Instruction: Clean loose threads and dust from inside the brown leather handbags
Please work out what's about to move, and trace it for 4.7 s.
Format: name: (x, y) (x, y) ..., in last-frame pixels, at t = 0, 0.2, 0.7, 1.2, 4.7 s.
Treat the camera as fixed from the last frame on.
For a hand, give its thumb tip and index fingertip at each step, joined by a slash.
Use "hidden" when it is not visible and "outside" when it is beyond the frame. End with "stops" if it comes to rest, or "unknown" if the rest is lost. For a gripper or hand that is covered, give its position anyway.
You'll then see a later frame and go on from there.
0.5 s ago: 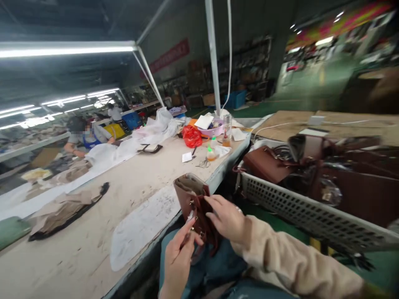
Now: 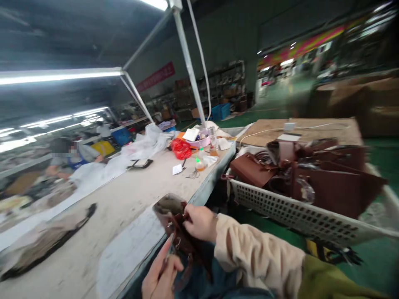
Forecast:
left hand: (176, 258)/(172, 240) (170, 253)/(167, 237) (160, 237)/(156, 224) (145, 254)/(146, 238) unknown
right hand: (187, 223)/(187, 218) (190, 220)/(192, 220) (201, 252)/(206, 264) (186, 217)/(183, 212) outside

